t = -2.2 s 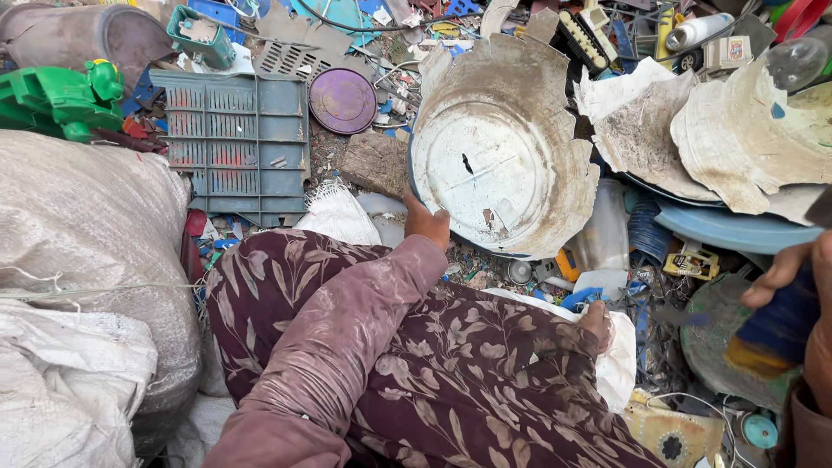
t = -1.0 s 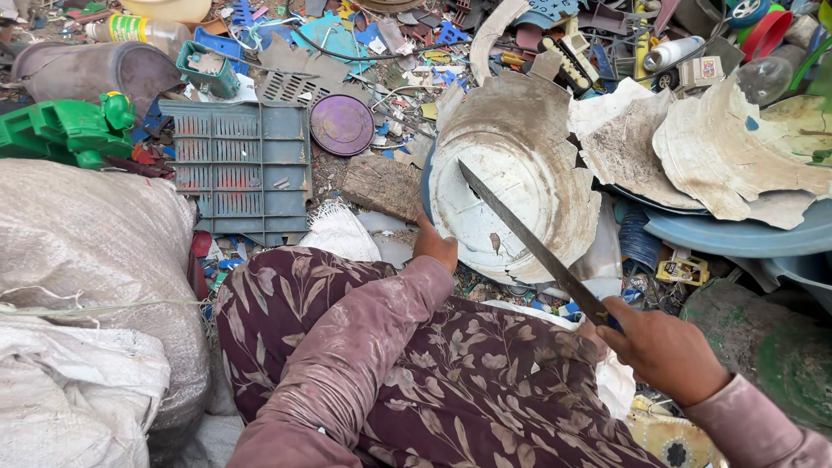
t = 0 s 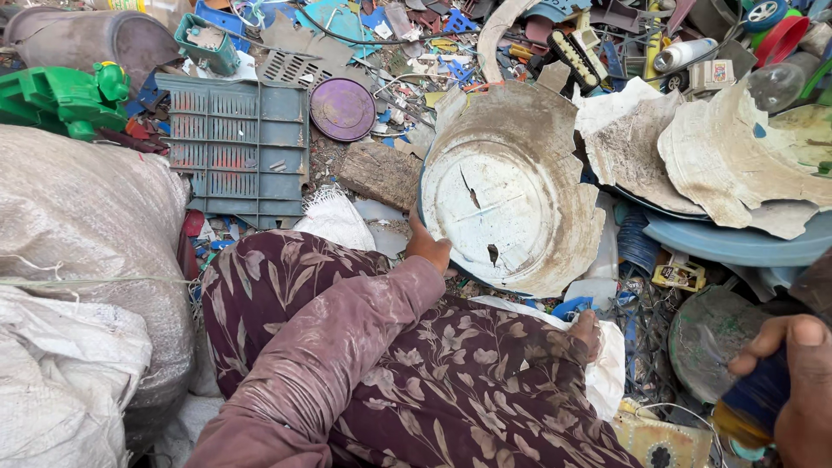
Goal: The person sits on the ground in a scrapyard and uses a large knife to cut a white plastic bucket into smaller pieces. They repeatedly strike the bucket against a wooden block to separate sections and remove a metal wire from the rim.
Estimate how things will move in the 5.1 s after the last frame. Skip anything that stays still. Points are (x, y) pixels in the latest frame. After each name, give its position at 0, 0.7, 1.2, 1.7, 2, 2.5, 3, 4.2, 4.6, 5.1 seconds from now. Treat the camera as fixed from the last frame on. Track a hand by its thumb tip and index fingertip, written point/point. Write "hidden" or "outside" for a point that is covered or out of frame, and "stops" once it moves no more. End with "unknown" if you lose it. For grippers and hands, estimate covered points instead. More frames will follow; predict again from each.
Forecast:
large knife with blue handle: (761, 396) (550, 264) (624, 238) (558, 280) (551, 301) (580, 316) (572, 267) (557, 220) (571, 220) (611, 235)
white bucket base with blue patch: (510, 192) (518, 195) (521, 200) (537, 195) (542, 194) (561, 212) (519, 149) (513, 165) (524, 157) (527, 169)
left hand: (447, 243)/(417, 205) (455, 252)/(424, 218) (451, 256)/(425, 217) (454, 255)/(433, 213) (447, 246)/(430, 211) (452, 249)/(427, 214) (434, 217)/(415, 179) (431, 205)/(414, 168) (409, 192)/(403, 159) (413, 176)/(411, 139)
right hand: (798, 333)/(758, 356) (601, 339)/(609, 319) (675, 270)/(677, 257) (601, 373)/(607, 320) (561, 376)/(567, 331) (576, 382)/(603, 313) (596, 370)/(600, 321) (581, 263)/(569, 260) (593, 284)/(593, 273) (635, 304)/(628, 279)

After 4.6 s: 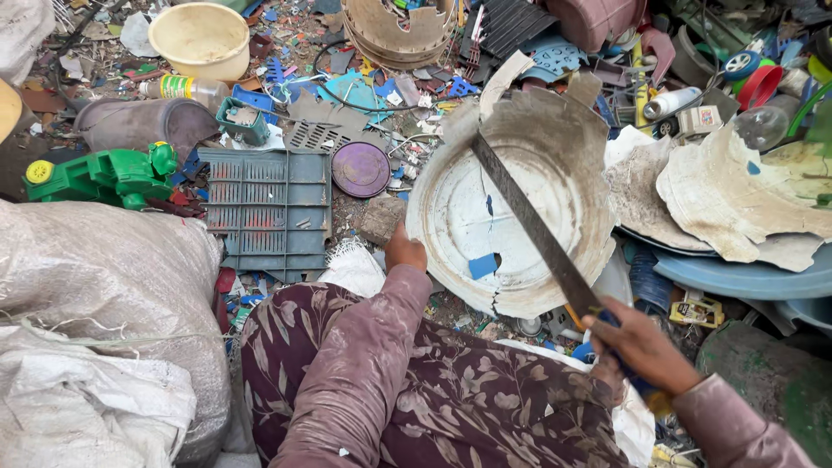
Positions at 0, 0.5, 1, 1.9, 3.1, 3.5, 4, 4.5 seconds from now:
large knife with blue handle: (556, 260) (590, 271) (711, 183) (574, 260) (480, 248) (458, 321) (456, 328) (430, 239)
white bucket base with blue patch: (514, 205) (515, 216) (486, 209) (495, 220) (520, 153) stops
white half of bucket base: hidden hidden hidden hidden (358, 167) (376, 135) (583, 192) outside
left hand: (411, 241)/(405, 212) (414, 227)/(411, 195) (404, 230)/(395, 204) (410, 232)/(400, 211) (333, 218)/(311, 202) (347, 205)/(321, 190) (458, 235)/(449, 213) (748, 204)/(713, 195)
right hand: (582, 318)/(583, 309) (617, 334)/(610, 312) (685, 281)/(679, 277) (600, 306)/(598, 306) (495, 325)/(492, 304) (478, 377)/(473, 369) (465, 363)/(464, 358) (463, 364)/(463, 341)

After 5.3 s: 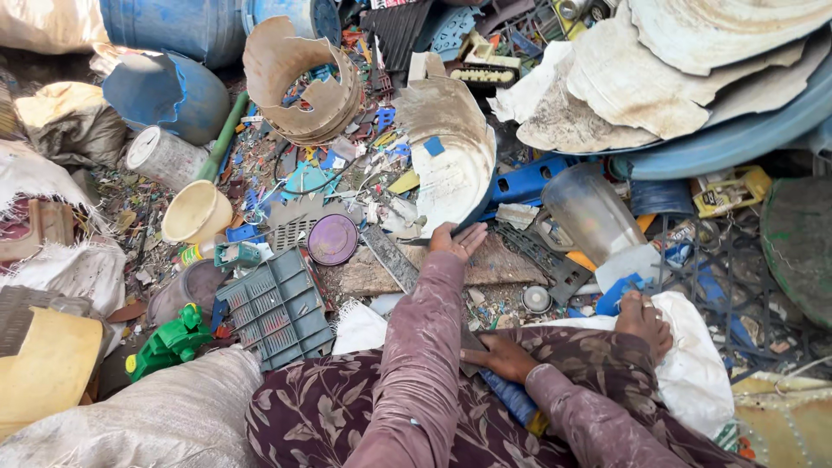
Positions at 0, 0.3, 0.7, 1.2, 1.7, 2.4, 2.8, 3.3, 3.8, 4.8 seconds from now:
large knife with blue handle: (406, 273) (451, 320) (450, 315) (459, 344) (446, 328) (413, 293) (373, 209) (364, 155) (350, 153) (454, 202)
white bucket base with blue patch: (449, 149) (424, 130) (349, 163) (487, 46) (592, 52) stops
beige broken bucket rim section: (302, 85) (302, 85) (302, 85) (302, 85) (302, 85) (302, 85) (302, 85) (302, 85) (251, 94) (255, 146)
left hand: (455, 220)/(471, 220) (392, 224)/(396, 221) (328, 272)/(330, 265) (446, 136)/(463, 127) (429, 237)/(431, 226) (299, 233)/(304, 229) (307, 243)/(316, 236) (309, 234)/(316, 225) (321, 235)/(327, 230) (291, 210)/(273, 205)
right hand: (462, 355)/(471, 352) (469, 347)/(475, 360) (473, 348)/(482, 358) (461, 349)/(474, 351) (462, 354)/(475, 363) (440, 337)/(454, 342) (391, 245)/(404, 251) (380, 176)/(392, 185) (370, 189)/(384, 195) unknown

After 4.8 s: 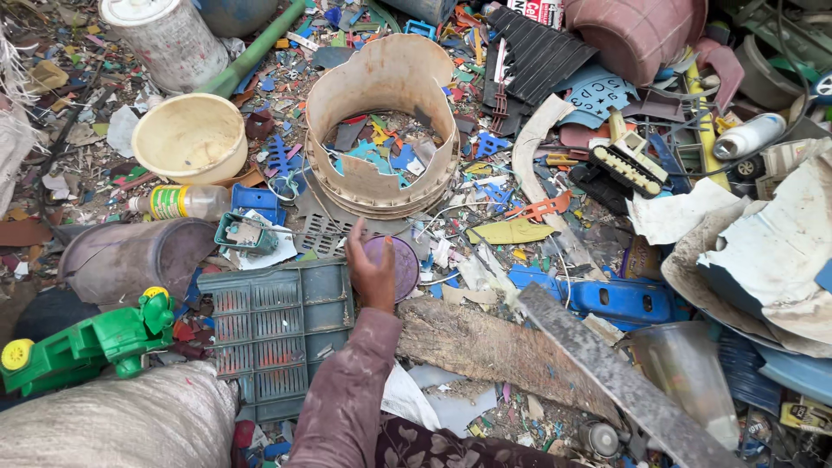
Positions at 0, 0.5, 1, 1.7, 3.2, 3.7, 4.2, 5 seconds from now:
large knife with blue handle: (598, 323) (696, 424) (633, 345) (632, 424) (663, 414) (702, 394) (619, 439) (557, 367)
beige broken bucket rim section: (382, 127) (420, 127) (515, 222) (485, 352) (486, 366) (469, 356) (468, 353) (464, 360)
left hand: (388, 232)/(362, 211) (414, 198)/(416, 201) (499, 304)/(498, 308) outside/(468, 458) (489, 465)/(477, 438) (475, 465)/(459, 440) (470, 459)/(451, 439) (471, 467)/(451, 453)

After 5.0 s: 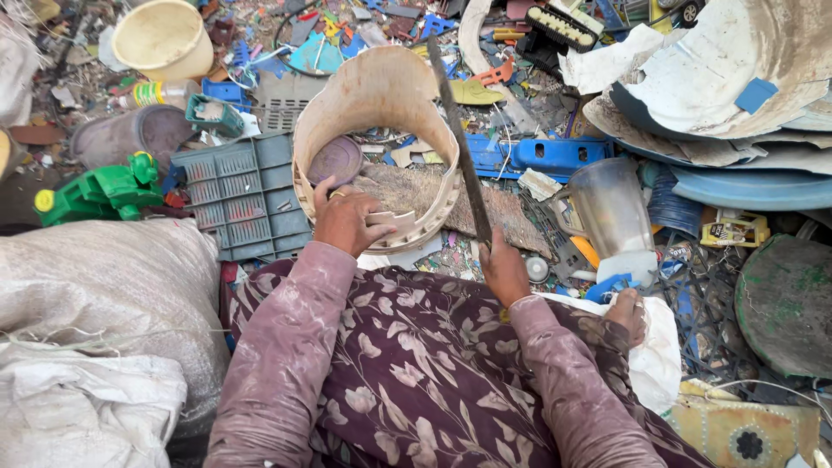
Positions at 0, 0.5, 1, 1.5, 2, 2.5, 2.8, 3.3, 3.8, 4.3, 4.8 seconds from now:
large knife with blue handle: (465, 169) (539, 160) (617, 114) (481, 172) (780, 129) (469, 192) (489, 199) (729, 97) (464, 133) (551, 131) (494, 194)
beige broken bucket rim section: (377, 148) (374, 144) (381, 146) (377, 145) (374, 141) (369, 144) (372, 149) (375, 145) (378, 139) (393, 142) (396, 137)
left hand: (396, 239)/(379, 229) (389, 243)/(371, 235) (387, 245)/(372, 233) (389, 238)/(368, 229) (386, 240)/(367, 231) (387, 232)/(361, 226) (389, 234)/(362, 229) (390, 238)/(365, 230) (396, 243)/(372, 232) (409, 232)/(403, 223) (419, 227)/(410, 225)
right hand: (481, 239)/(494, 229) (519, 227)/(524, 223) (545, 201)/(572, 194) (485, 245)/(488, 239) (705, 142)/(798, 139) (486, 255)/(495, 247) (506, 252)/(504, 248) (631, 168)/(644, 158) (478, 242)/(492, 229) (525, 210)/(530, 210) (501, 235)/(514, 229)

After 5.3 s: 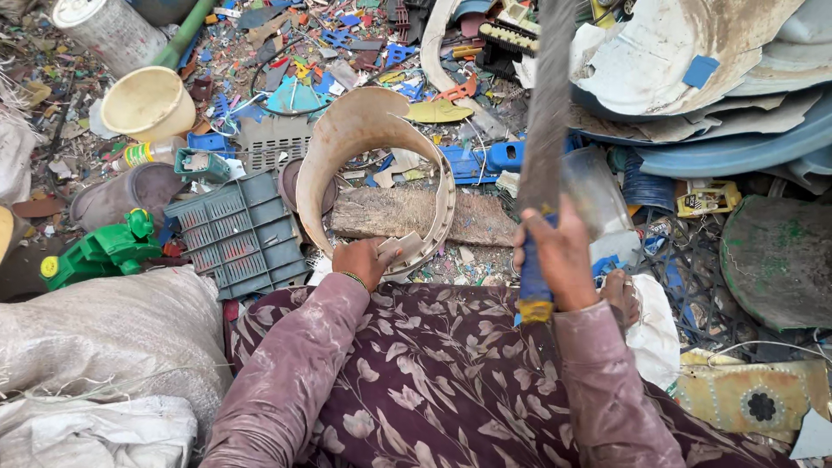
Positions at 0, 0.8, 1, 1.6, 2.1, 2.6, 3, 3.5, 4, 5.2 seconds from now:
large knife with blue handle: (546, 143) (473, 203) (512, 177) (531, 169) (549, 162) (485, 240) (478, 216) (701, 122) (478, 220) (481, 226)
beige broken bucket rim section: (374, 179) (378, 168) (382, 175) (380, 181) (377, 185) (383, 184) (375, 192) (380, 187) (384, 191) (382, 195)
left hand: (400, 251)/(390, 244) (415, 247)/(402, 242) (414, 247)/(401, 241) (418, 250)/(402, 241) (420, 250)/(404, 246) (421, 256)/(409, 247) (423, 252)/(409, 242) (427, 253)/(409, 240) (425, 256)/(408, 241) (420, 255)/(402, 245)
right hand: (526, 208)/(531, 204) (487, 264)/(489, 254) (516, 234)/(514, 223) (485, 288)/(493, 268) (537, 226)/(540, 217) (496, 271)/(511, 250) (485, 266)/(483, 256) (608, 201)/(622, 187) (489, 280)/(489, 270) (508, 287)/(514, 270)

